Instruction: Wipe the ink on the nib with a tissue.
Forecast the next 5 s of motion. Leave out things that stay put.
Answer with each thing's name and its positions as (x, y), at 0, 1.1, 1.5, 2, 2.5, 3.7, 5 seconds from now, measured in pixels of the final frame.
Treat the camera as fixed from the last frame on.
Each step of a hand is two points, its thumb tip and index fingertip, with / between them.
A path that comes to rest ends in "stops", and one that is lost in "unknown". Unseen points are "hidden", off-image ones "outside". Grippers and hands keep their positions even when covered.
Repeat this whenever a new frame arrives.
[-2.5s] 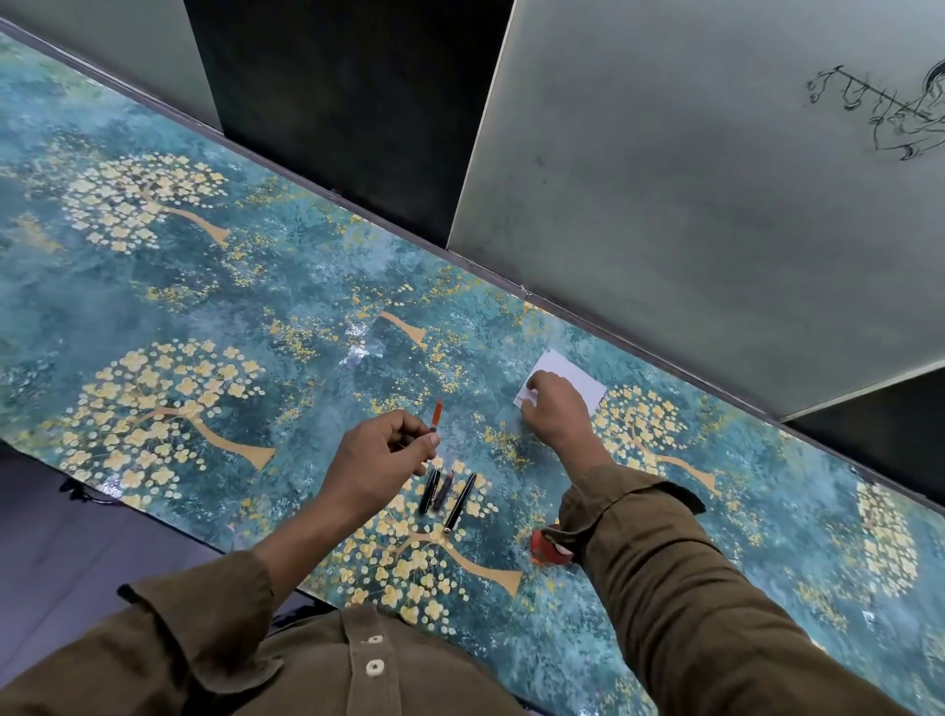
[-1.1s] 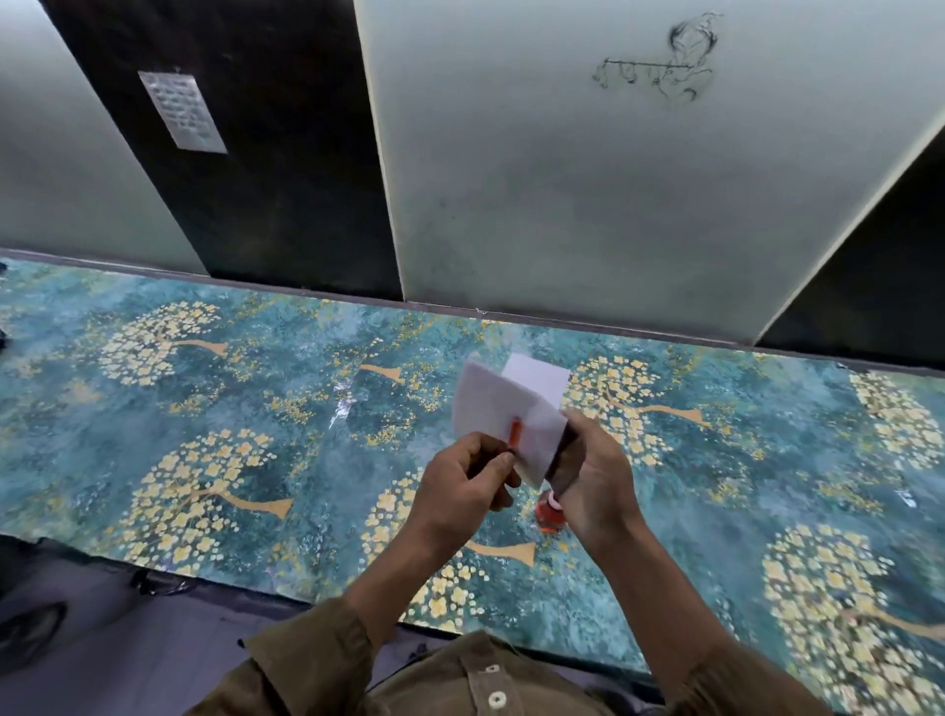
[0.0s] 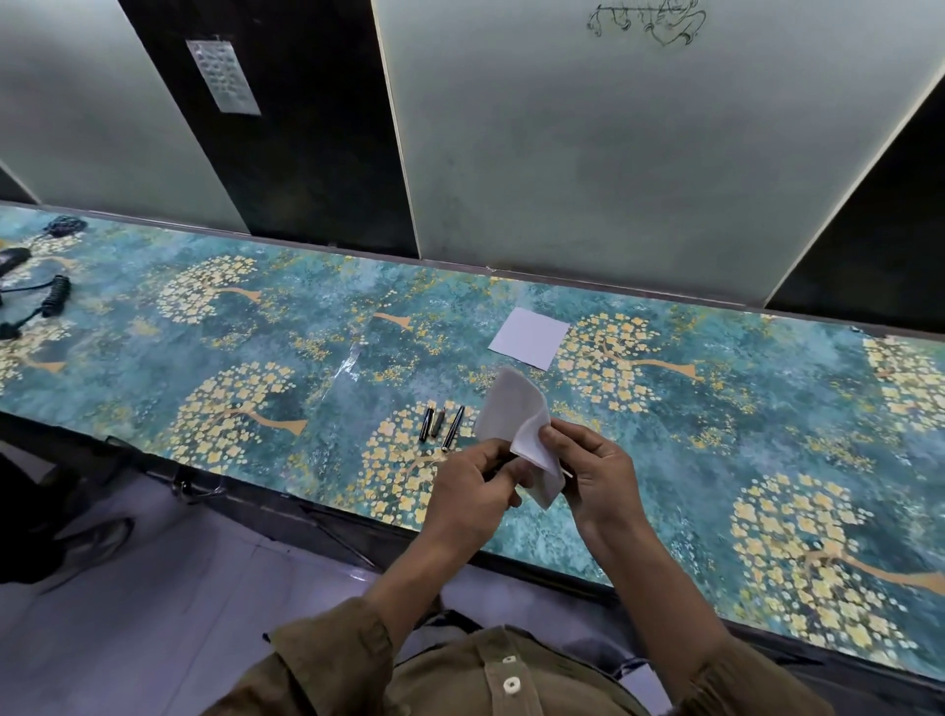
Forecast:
white tissue: (520, 428) (438, 395) (395, 391) (403, 378) (392, 374) (337, 383) (314, 383)
left hand: (525, 461)/(535, 467) (463, 430)/(471, 445) (438, 434)/(440, 436) (408, 406)/(416, 407) (417, 407)/(427, 412) (409, 420)/(415, 416) (371, 416)/(381, 423)
right hand: (544, 436)/(540, 426) (485, 410)/(484, 398) (456, 405)/(456, 392) (471, 392)/(469, 384) (458, 393)/(443, 373) (420, 398)/(410, 382) (391, 398)/(386, 388)

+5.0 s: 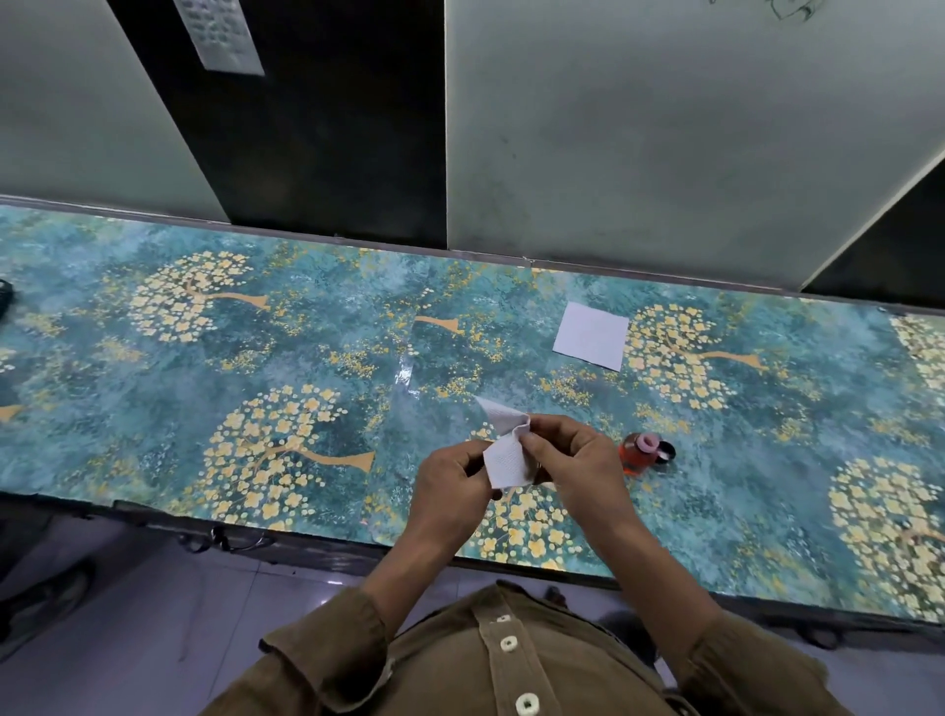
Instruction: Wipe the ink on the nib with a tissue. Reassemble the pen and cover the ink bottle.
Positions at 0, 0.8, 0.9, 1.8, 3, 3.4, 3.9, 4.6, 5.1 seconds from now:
white tissue: (506, 446) (492, 429) (479, 431) (461, 421) stops
red ink converter: hidden (456, 435) (449, 433) (474, 442) (566, 475) (598, 486) (622, 498) (664, 425) (619, 411)
black pen barrel: (557, 436) (557, 436) (557, 436) (557, 436) (557, 436) (557, 436) (581, 458) (648, 440) (602, 430)
left hand: (509, 458)/(516, 464) (457, 448)/(461, 455) (450, 449)/(455, 457) (470, 457)/(475, 463) (552, 472)/(546, 471) (544, 440)/(551, 442) (563, 458)/(576, 460) (632, 453)/(640, 445) (596, 441)/(599, 429)
right hand: (526, 435)/(521, 424) (507, 432)/(510, 435) (488, 428)/(495, 437) (509, 465)/(523, 443) (571, 467)/(567, 463) (605, 480)/(599, 477) (629, 494)/(622, 487) (683, 410)/(676, 407) (607, 415)/(610, 416)

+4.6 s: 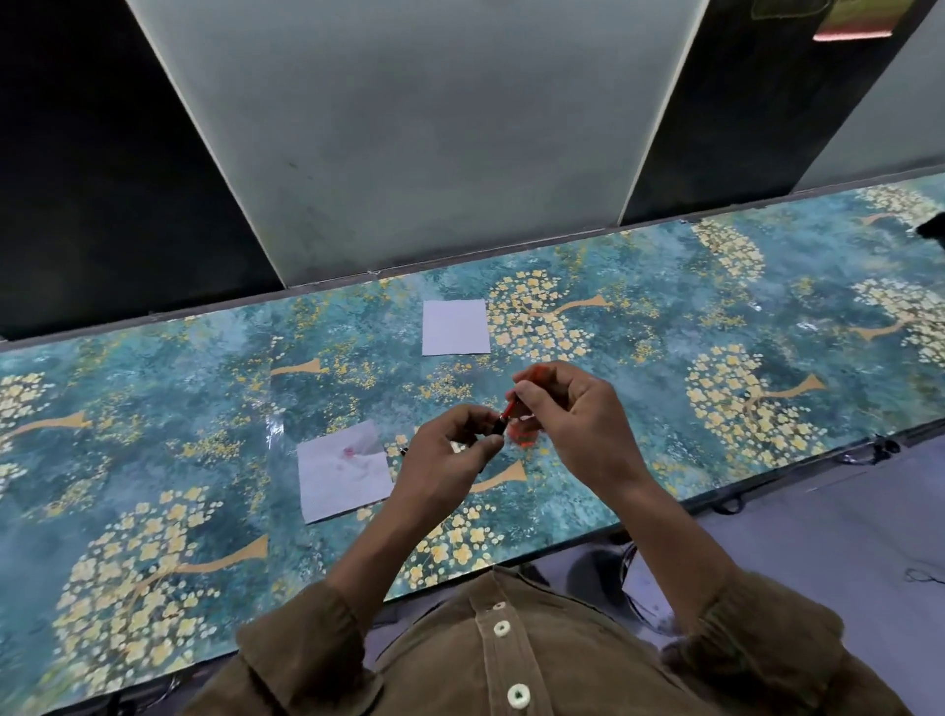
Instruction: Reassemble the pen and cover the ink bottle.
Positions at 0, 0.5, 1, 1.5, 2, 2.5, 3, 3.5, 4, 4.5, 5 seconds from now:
red ink converter: (512, 404) (468, 408) (441, 432) hidden hidden hidden hidden hidden hidden hidden hidden
black pen barrel: (495, 430) (447, 439) (425, 450) (424, 465) (388, 511) (380, 509) (365, 482) (377, 501) (373, 520) (362, 554) (359, 537)
black pen nib section: (425, 452) (425, 452) (425, 452) (425, 452) (425, 452) (444, 431) (406, 442) (417, 454) (425, 494) (395, 524) (393, 510)
left hand: (500, 438)/(503, 429) (463, 442)/(461, 430) (438, 459)/(435, 447) (429, 474)/(427, 462) (390, 505)/(387, 492) (382, 503)/(379, 489) (378, 480)/(382, 460) (409, 480)/(416, 465) (411, 504)/(417, 483) (397, 535)/(408, 506) (395, 521)/(408, 491)
right hand: (522, 385)/(517, 384) (457, 417)/(463, 415) (449, 418)/(443, 422) (450, 432)/(449, 444) (428, 444)/(435, 444) (437, 439)/(447, 430) (414, 428)/(411, 420) (440, 444)/(434, 429) (441, 484)/(444, 472) (423, 505)/(418, 501) (412, 490)/(409, 485)

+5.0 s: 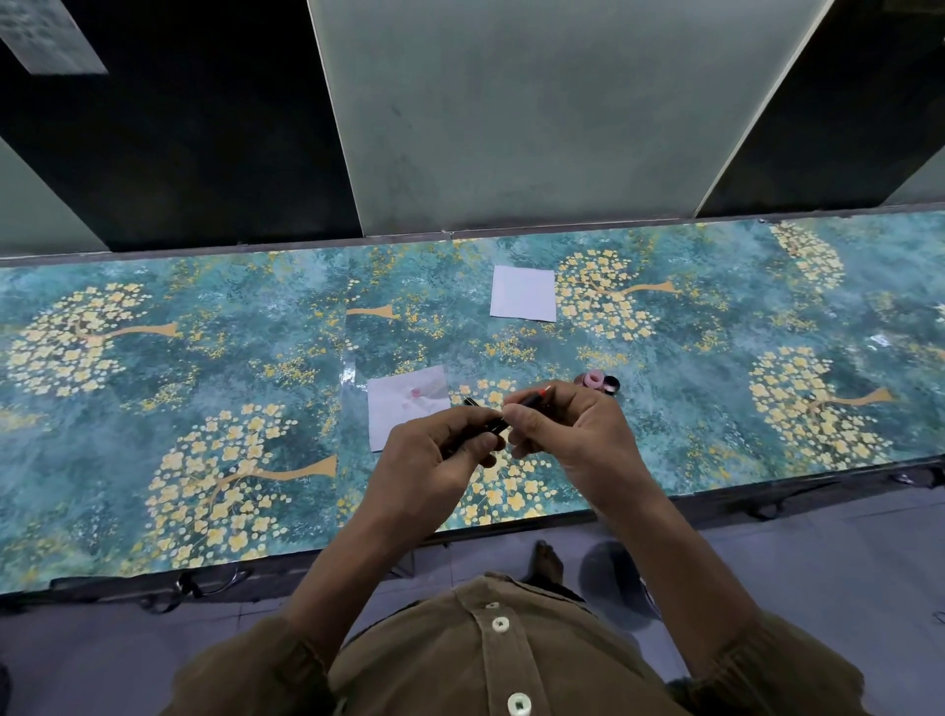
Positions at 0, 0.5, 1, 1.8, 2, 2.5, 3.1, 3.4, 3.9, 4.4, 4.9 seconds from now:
black pen barrel: (475, 435) (516, 392) (543, 387) (538, 386) (528, 396) (522, 406) (493, 435) (483, 464) (454, 472) (423, 469) (416, 443)
black pen nib section: (526, 406) (577, 344) (609, 334) (591, 336) (577, 349) (569, 362) (530, 399) (516, 434) (462, 443) (430, 431) (431, 397)
left hand: (487, 441)/(501, 417) (522, 398)/(538, 380) (545, 390)/(566, 376) (540, 393)/(549, 374) (534, 405)/(543, 388) (525, 417)/(527, 400) (499, 446)/(504, 429) (492, 474)/(497, 457) (460, 478)/(462, 465) (428, 475)/(427, 466) (421, 452)/(419, 440)
right hand: (511, 412)/(507, 408) (546, 369)/(540, 360) (569, 363)/(560, 356) (557, 362)/(546, 355) (546, 373)/(536, 368) (525, 384)/(533, 388) (505, 414)/(498, 411) (497, 439)/(498, 450) (517, 462)/(512, 462) (475, 415)/(482, 407) (486, 397)/(486, 398)

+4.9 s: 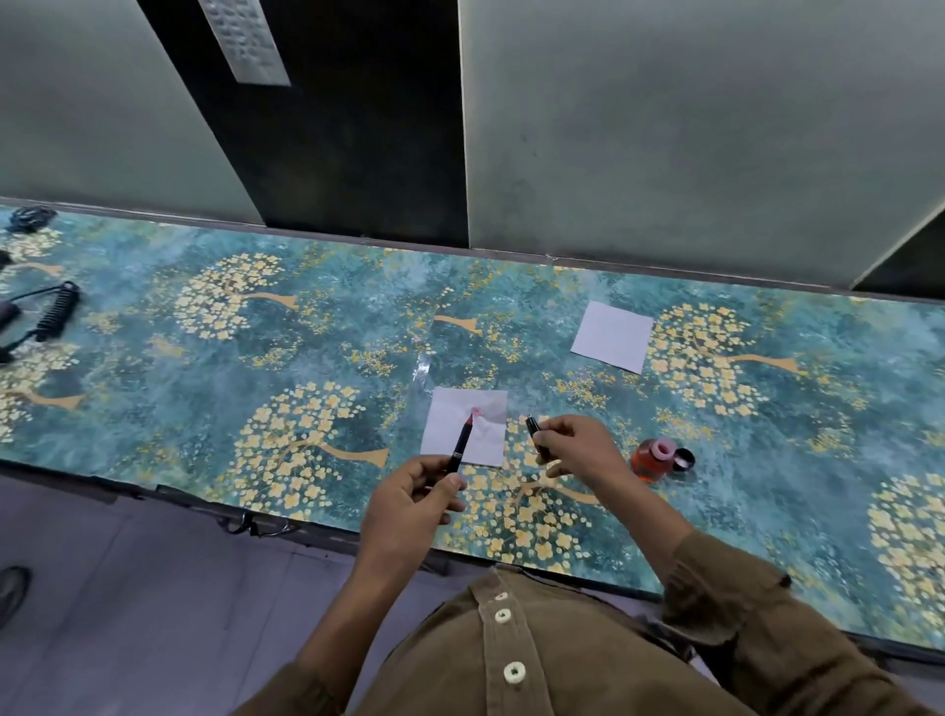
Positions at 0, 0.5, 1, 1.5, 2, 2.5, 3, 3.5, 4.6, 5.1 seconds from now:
black pen barrel: (452, 466) (519, 449) (518, 466) (515, 470) (518, 455) (538, 478) (559, 450) (565, 442) stops
black pen nib section: (465, 434) (544, 418) hidden hidden hidden hidden hidden hidden hidden hidden
black pen cap: (536, 435) (589, 371) (552, 409) (548, 403) (543, 413) (558, 428) (566, 409) (571, 409) stops
left hand: (454, 477)/(455, 465) (523, 457)/(531, 440) (521, 456)/(539, 449) (531, 458)/(533, 442) (526, 463)/(527, 436) (553, 477)/(541, 455) (496, 472)/(491, 459) (525, 479)/(520, 469) (676, 476)/(666, 440) (660, 466)/(663, 437)
right hand: (539, 437)/(538, 438) (589, 377)/(582, 360) (549, 417)/(543, 396) (541, 408)/(540, 402) (529, 419)/(534, 430) (542, 448)/(547, 457) (556, 426)/(571, 436) (563, 459)/(574, 449) (688, 471)/(690, 452) (674, 458)/(669, 438)

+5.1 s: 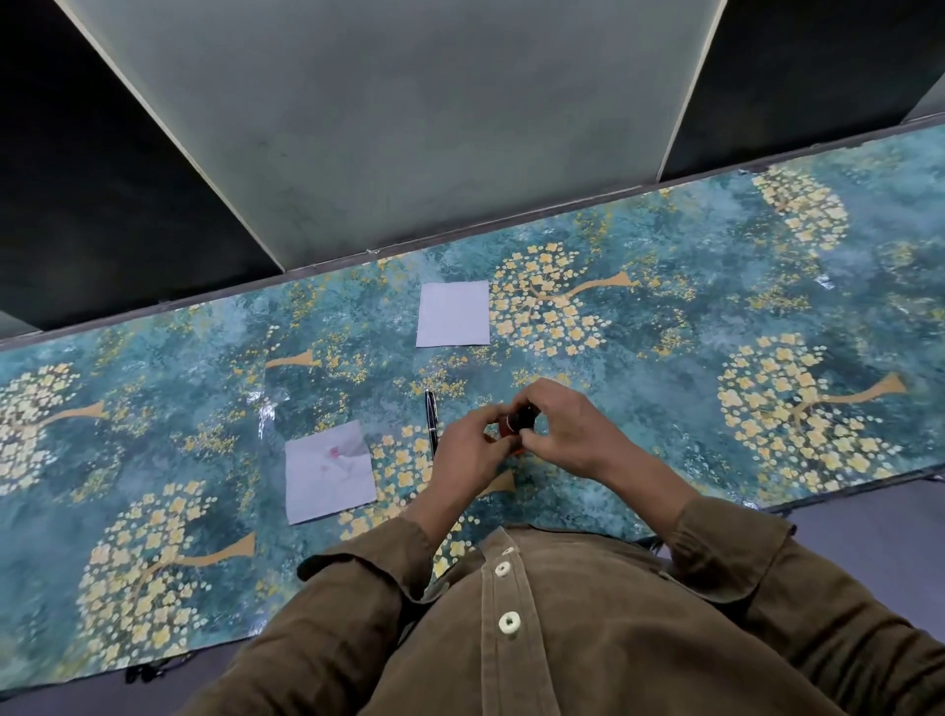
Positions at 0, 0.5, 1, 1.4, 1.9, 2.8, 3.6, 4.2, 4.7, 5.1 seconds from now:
black pen barrel: (434, 441) (434, 441) (434, 441) (434, 441) (434, 441) (434, 441) (434, 441) (434, 441) (433, 434) (416, 408)
black pen cap: (431, 409) (431, 409) (431, 409) (431, 409) (431, 409) (431, 409) (431, 409) (431, 409) (431, 408) (414, 386)
red ink bottle: (509, 427) (508, 428) (509, 426) (510, 425) (509, 425) (510, 426) (511, 427) (510, 427) (513, 424) (444, 378)
black bottle cap: (524, 416) (517, 415) (519, 411) (522, 413) (519, 414) (519, 415) (519, 418) (515, 417) (512, 417) (444, 370)
left hand: (520, 439)/(517, 407) (516, 444)/(518, 409) (517, 439)/(518, 405) (522, 436)/(517, 406) (521, 436)/(517, 408) (524, 436)/(519, 411) (518, 439)/(515, 407) (513, 441)/(523, 407) (445, 423)/(424, 422) (424, 403)/(414, 408)
right hand: (524, 429)/(515, 411) (500, 429)/(523, 413) (502, 426)/(521, 409) (510, 426)/(509, 409) (509, 429)/(514, 412) (513, 426)/(504, 405) (506, 433)/(518, 404) (505, 428)/(529, 414) (504, 434)/(514, 416) (437, 384)/(448, 376)

